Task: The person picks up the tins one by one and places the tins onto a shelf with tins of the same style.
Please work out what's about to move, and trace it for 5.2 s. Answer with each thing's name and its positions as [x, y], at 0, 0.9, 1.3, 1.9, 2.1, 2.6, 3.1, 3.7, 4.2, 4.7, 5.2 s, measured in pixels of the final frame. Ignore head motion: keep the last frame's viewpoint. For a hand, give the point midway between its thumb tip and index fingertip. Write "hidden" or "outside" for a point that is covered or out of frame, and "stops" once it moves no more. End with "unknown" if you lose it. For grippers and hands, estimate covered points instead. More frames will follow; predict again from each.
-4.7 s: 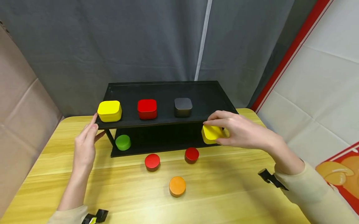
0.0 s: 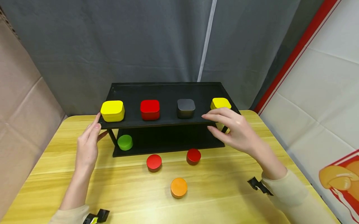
red round tin: [154, 163] [154, 163] [154, 163] [154, 163] [154, 163] [154, 163] [153, 163] [154, 163] [153, 161] [152, 154] [153, 145]
right hand: [206, 125] [179, 143] [169, 147] [158, 154] [155, 156] [150, 161] [149, 166] [149, 166] [149, 164] [148, 156] [149, 146]

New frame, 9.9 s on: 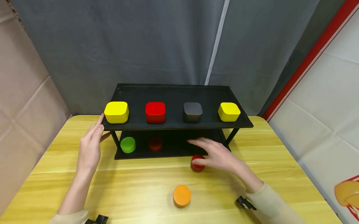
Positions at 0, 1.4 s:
right hand: [190, 153] [196, 165]

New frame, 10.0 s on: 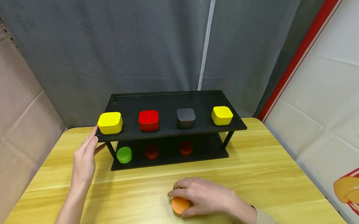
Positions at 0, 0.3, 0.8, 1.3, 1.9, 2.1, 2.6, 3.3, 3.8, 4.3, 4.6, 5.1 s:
orange round tin: [181, 205] [181, 205] [181, 205] [183, 199] [189, 184] [191, 178] [200, 167] [208, 158] [212, 151] [215, 146] stops
right hand: [173, 209] [174, 211] [174, 210] [177, 202] [183, 187] [186, 181] [194, 169] [203, 158] [208, 152] [210, 147] stops

